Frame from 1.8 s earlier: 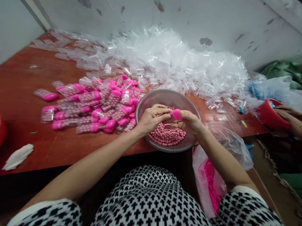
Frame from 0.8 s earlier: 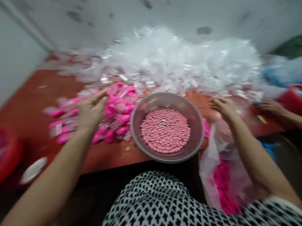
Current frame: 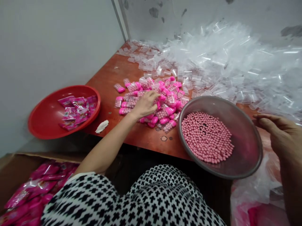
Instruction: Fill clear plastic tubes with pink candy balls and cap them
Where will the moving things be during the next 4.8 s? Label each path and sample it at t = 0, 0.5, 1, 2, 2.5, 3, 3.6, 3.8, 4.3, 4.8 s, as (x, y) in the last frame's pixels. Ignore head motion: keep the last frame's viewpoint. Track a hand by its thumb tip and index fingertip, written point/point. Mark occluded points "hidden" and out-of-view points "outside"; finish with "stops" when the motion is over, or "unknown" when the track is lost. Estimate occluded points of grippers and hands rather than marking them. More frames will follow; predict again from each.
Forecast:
candy-filled clear tube with pink cap: (155, 99) (152, 103) (208, 144) (218, 133) hidden hidden hidden hidden hidden hidden
clear plastic tube: hidden hidden hidden hidden (283, 129) (283, 122) (191, 121) (195, 118) (221, 123) (220, 127)
left hand: (155, 104)/(161, 96) (157, 105)/(161, 102) (212, 141)/(205, 152) (225, 113)/(220, 128) unknown
right hand: (257, 120)/(256, 116) (214, 125)/(209, 120) (223, 141)/(211, 135) (246, 127)/(219, 121) (283, 129)/(281, 129) (279, 126)/(283, 123) (194, 125)/(191, 123) (195, 127)/(191, 117) (223, 131)/(223, 120) (258, 137)/(251, 131)

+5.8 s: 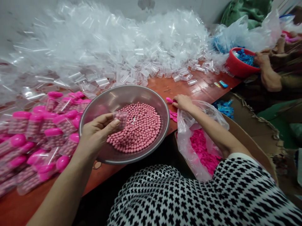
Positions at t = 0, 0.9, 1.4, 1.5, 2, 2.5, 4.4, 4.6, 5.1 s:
clear plastic tube: (119, 120) (115, 122) (113, 129) (113, 128) (113, 127) (113, 130) hidden hidden hidden
pink plastic cap: (170, 101) (106, 129) (100, 133) (100, 132) (102, 128) (104, 132) hidden hidden hidden
left hand: (125, 119)/(119, 115) (113, 127)/(120, 117) (113, 132)/(119, 124) (113, 132)/(119, 124) (112, 130)/(117, 123) (114, 131)/(120, 128) (73, 123)/(56, 112) (73, 121)/(56, 107) (74, 122)/(57, 111)
right hand: (174, 103)/(174, 102) (116, 124)/(126, 113) (111, 138)/(124, 125) (112, 137)/(123, 124) (120, 129)/(116, 123) (118, 132)/(123, 131) (174, 76)/(173, 74) (176, 74)/(179, 76) (175, 86)/(172, 80)

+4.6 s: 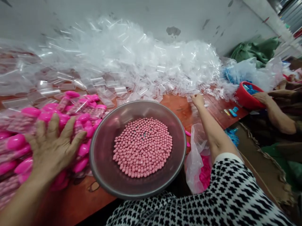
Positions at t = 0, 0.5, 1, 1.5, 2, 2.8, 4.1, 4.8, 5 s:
clear plastic tube: hidden (189, 102) (186, 98) (145, 128) (132, 137) (146, 146) (140, 151) (137, 166) (137, 162)
pink plastic cap: hidden hidden hidden hidden hidden (188, 133) (154, 142) (145, 164) (144, 160)
left hand: (88, 131)/(75, 113) (89, 131)/(74, 116) (85, 138)/(78, 118) (117, 137)/(118, 123) (130, 145)/(131, 128) (150, 150)/(144, 141) (143, 158)/(147, 146) (140, 167)/(149, 158) (141, 165)/(149, 155)
right hand: (191, 96)/(193, 97) (188, 107)/(186, 100) (184, 103)/(186, 99) (146, 126)/(144, 126) (135, 150)/(130, 135) (186, 125)/(183, 123) (152, 153)/(151, 131) (149, 173)/(141, 171) (149, 169)/(139, 162)

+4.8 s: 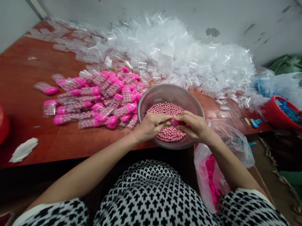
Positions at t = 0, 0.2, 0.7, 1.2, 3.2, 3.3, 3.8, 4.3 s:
pink plastic cap: (175, 122) (176, 118) (181, 118) (177, 115) hidden hidden hidden hidden
clear plastic tube: hidden hidden hidden hidden (204, 102) (190, 103) (189, 124) (187, 179)
clear plastic tube: hidden hidden hidden hidden (206, 99) (190, 101) (185, 121) (179, 181)
right hand: (177, 128)/(173, 123) (178, 125)/(174, 117) (186, 117)/(175, 116) (175, 111)/(171, 112) (209, 97)/(202, 96) (194, 105)/(189, 106) (195, 130)/(183, 127) (201, 192)/(177, 178)

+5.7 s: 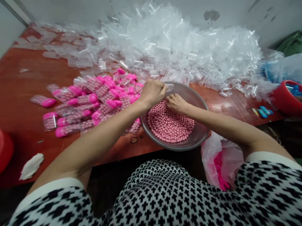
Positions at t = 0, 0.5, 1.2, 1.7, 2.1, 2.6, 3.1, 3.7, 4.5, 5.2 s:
clear plastic tube: (168, 104) (168, 111) (181, 115) (180, 115) (180, 116) (184, 116) (178, 118) (178, 112) (181, 115) hidden
clear plastic tube: (168, 87) (164, 106) stops
pink plastic cap: hidden hidden hidden (209, 129) (209, 129) (221, 111) (185, 118) (187, 111) (189, 114) hidden
left hand: (166, 87)/(163, 95) (166, 97)/(169, 95) (185, 120)/(184, 115) (185, 120)/(182, 113) (187, 117)/(180, 112) (187, 118)/(184, 116) (183, 118)/(185, 120) (181, 110)/(183, 109) (182, 115)/(182, 114) (205, 162)/(234, 158)
right hand: (168, 104)/(168, 104) (169, 119)/(164, 109) (183, 118)/(178, 111) (183, 122)/(185, 118) (207, 113)/(206, 112) (213, 112)/(212, 105) (185, 122)/(182, 117) (197, 123)/(189, 108) (182, 109)/(175, 115) (224, 143)/(221, 145)

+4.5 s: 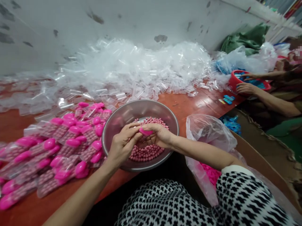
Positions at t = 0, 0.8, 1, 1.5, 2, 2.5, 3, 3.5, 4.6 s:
clear plastic tube: (137, 124) (137, 124) (137, 124) (137, 124) (132, 125) (131, 134) (137, 128) (145, 129) (137, 127)
left hand: (143, 134)/(146, 131) (179, 172)/(197, 160) (187, 168)/(202, 159) (152, 160)/(163, 147) (126, 156)/(130, 144) (121, 158)/(124, 149) (134, 132)/(136, 122) (145, 131)/(146, 126) (141, 127)/(139, 121)
right hand: (140, 128)/(139, 135) (203, 140)/(202, 143) (194, 125)/(190, 125) (162, 99)/(158, 99) (134, 127)/(134, 128) (132, 136)/(130, 135) (137, 137)/(130, 126) (150, 133)/(146, 125) (165, 114)/(162, 111)

